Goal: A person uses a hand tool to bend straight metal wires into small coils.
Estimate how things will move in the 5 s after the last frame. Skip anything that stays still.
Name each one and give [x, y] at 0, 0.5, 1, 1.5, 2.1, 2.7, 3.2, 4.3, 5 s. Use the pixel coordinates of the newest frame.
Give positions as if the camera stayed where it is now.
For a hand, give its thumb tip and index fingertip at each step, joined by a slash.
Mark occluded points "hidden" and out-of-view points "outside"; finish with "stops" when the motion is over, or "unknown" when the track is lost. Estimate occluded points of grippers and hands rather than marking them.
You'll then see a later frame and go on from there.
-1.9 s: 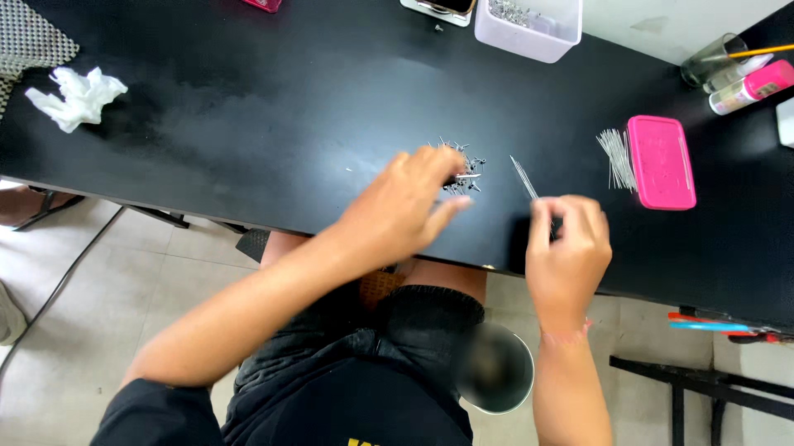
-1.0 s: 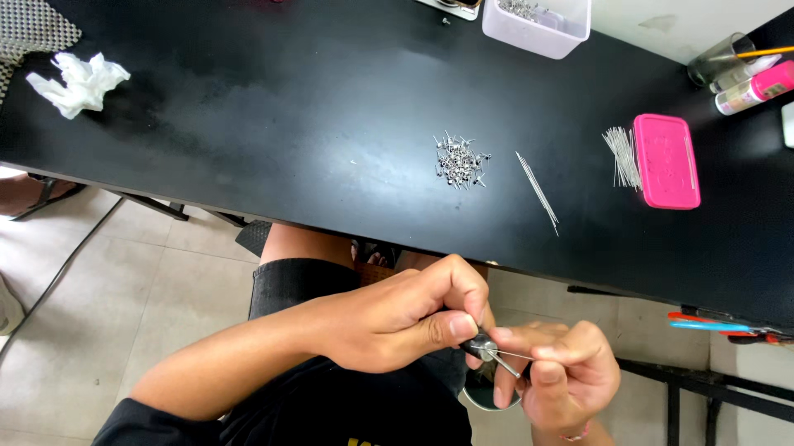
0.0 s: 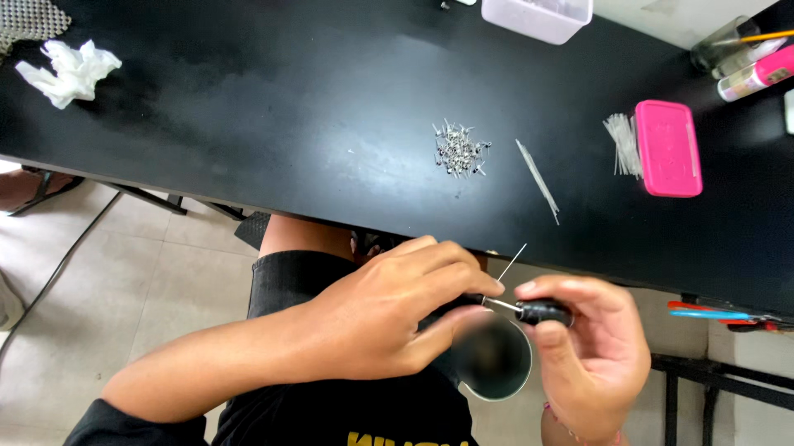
black coiling tool with metal rod: [475, 300] [477, 303] [452, 279] [460, 282] [453, 288] stops
black winding cap: [543, 312] [518, 312] [506, 311] [505, 313] [505, 330] [494, 307] [501, 330] [502, 335] [497, 316]
left hand: [483, 313]/[497, 292] [480, 318]/[499, 299] [482, 290]/[470, 294] [467, 278]/[477, 288] [473, 282]/[469, 300] [453, 276]/[455, 295] [464, 284]/[454, 307] [481, 295]/[467, 304] [450, 278]/[463, 291]
right hand: [552, 321]/[563, 293] [502, 324]/[539, 305] [508, 267]/[509, 334] [507, 322]/[514, 308] [534, 300]/[497, 285] [482, 326]/[496, 308] [528, 305]/[494, 279] [531, 309]/[502, 268] [487, 329]/[504, 291]

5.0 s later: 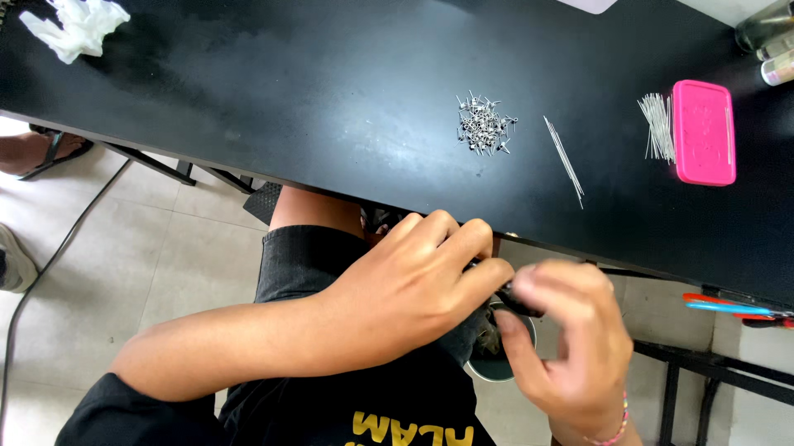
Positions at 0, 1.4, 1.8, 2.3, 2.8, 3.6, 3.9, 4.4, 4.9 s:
black coiling tool with metal rod: [474, 266] [472, 267] [468, 207] [464, 153] [509, 190] [503, 324] [502, 317] [493, 272] [495, 282]
black winding cap: [519, 301] [581, 279] [612, 204] [592, 191] [582, 300] hidden hidden [559, 275] [554, 297]
thin metal wire: hidden hidden hidden [570, 137] [532, 243] [536, 340] [533, 340] [540, 235] [535, 246]
left hand: [474, 260]/[487, 274] [487, 286]/[500, 228] [467, 172]/[458, 146] [476, 167]/[451, 149] [506, 222]/[502, 228] [493, 302]/[486, 292] [502, 331]/[520, 320] [504, 284]/[529, 260] [507, 296]/[518, 277]
right hand: [508, 314]/[528, 276] [552, 289]/[601, 252] [598, 202]/[570, 187] [586, 167]/[586, 174] [571, 266]/[555, 270] [571, 361]/[564, 347] [559, 360]/[559, 349] [568, 285]/[562, 254] [558, 306]/[566, 288]

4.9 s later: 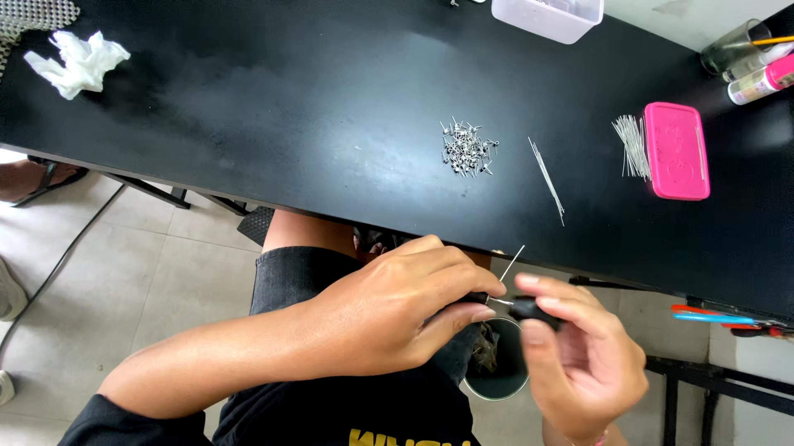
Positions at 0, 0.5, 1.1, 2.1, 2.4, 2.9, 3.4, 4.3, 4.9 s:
black coiling tool with metal rod: [475, 299] hidden hidden [450, 272] [468, 294] [447, 270] [460, 291] [454, 283] [453, 282]
black winding cap: [535, 311] [515, 303] [512, 299] [519, 321] [516, 326] [513, 323] [506, 331] [514, 320] [497, 309]
left hand: [487, 312]/[497, 293] [495, 292]/[480, 296] [468, 259]/[466, 283] [482, 282]/[472, 299] [496, 296]/[474, 300] [469, 276]/[460, 306] [495, 300]/[470, 307] [472, 280]/[458, 306] [455, 272]/[460, 290]
right hand: [538, 320]/[546, 302] [523, 261]/[512, 320] [498, 301]/[514, 304] [529, 322]/[511, 280] [531, 338]/[497, 269] [539, 303]/[533, 259] [521, 321]/[494, 255] [523, 322]/[511, 277] [494, 321]/[508, 325]

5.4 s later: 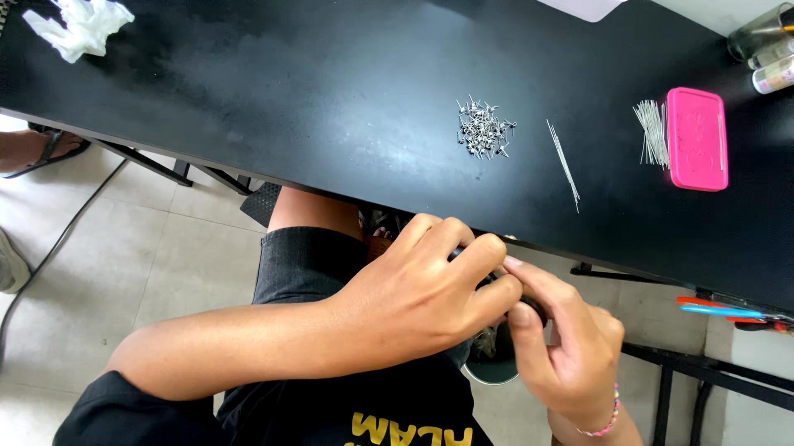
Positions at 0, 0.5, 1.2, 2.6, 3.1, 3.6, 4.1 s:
black coiling tool with metal rod: [469, 265] [450, 261] hidden [510, 320] [512, 318] [510, 280] [504, 282]
black winding cap: [531, 310] [539, 318] hidden hidden hidden hidden [565, 300]
thin metal wire: hidden hidden hidden [541, 325] [540, 333] [543, 290] [546, 247]
left hand: [512, 275]/[478, 286] [510, 336]/[514, 315] [480, 169]/[461, 114] [498, 296]/[498, 290] [502, 304]/[502, 299] [507, 297]/[544, 291] [515, 296]/[531, 279]
right hand: [520, 309]/[518, 261] [579, 281]/[501, 250] [558, 178]/[583, 163] [584, 330]/[573, 324] [559, 349]/[557, 338] [580, 272]/[568, 305] [580, 301]/[572, 287]

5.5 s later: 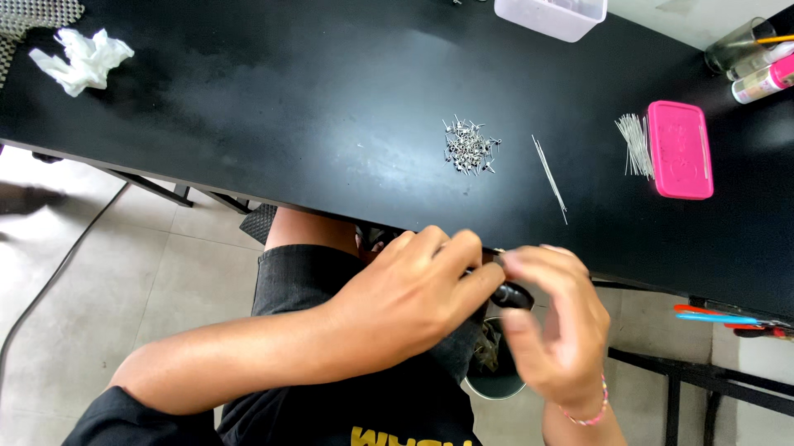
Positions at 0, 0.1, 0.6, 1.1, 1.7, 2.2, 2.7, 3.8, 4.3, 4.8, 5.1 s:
black coiling tool with metal rod: [471, 270] [462, 267] [466, 277] [467, 270] [467, 277] [470, 287] [446, 268] [458, 280] stops
black winding cap: [512, 296] [508, 293] [518, 300] [506, 305] [508, 317] [511, 318] [507, 321] [511, 322] [505, 314] [499, 306] [505, 325]
left hand: [469, 268]/[483, 262] [452, 264]/[473, 274] [470, 276]/[494, 278] [472, 283]/[483, 282] [469, 265]/[470, 293] [490, 284]/[467, 296] [477, 276]/[461, 304] [469, 278]/[461, 304] [484, 281]/[475, 281] [458, 270]/[466, 283] [473, 276]/[467, 301]
right hand: [534, 315]/[503, 266] [501, 299]/[512, 298] [510, 306]/[522, 296] [527, 293]/[520, 301] [538, 288]/[515, 275] [533, 323]/[495, 266] [534, 298]/[522, 264] [537, 294]/[519, 255] [502, 309]/[503, 263] [490, 313]/[500, 314] [528, 295]/[506, 261]

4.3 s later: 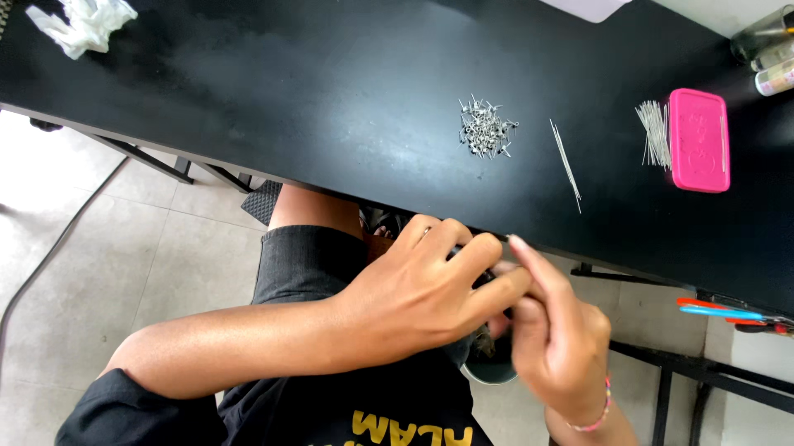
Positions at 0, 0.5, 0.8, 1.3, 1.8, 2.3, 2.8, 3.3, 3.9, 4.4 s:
black coiling tool with metal rod: [471, 266] [472, 267] [473, 268] [458, 259] [469, 274] [482, 199] [493, 136] [505, 240] [512, 326] [514, 320]
black winding cap: [519, 303] [513, 294] [518, 314] [532, 308] [596, 275] [591, 242] [587, 215] hidden hidden hidden
thin metal wire: hidden hidden hidden hidden hidden hidden hidden [545, 252] [538, 340] [538, 339]
left hand: [502, 269]/[492, 268] [474, 257]/[482, 270] [490, 263]/[483, 289] [503, 275]/[516, 274] [477, 293]/[490, 237] [470, 180]/[458, 119] [499, 174]/[504, 132] [498, 239]/[497, 228] [500, 302]/[498, 296] [514, 331]/[551, 343]
right hand: [517, 298]/[520, 251] [503, 302]/[514, 303] [545, 284]/[521, 249] [555, 269]/[496, 235] [576, 283]/[605, 257] [557, 184]/[586, 165] [578, 185]/[570, 199] [592, 281]/[582, 274] [579, 348]/[566, 351] [548, 350]/[534, 343]

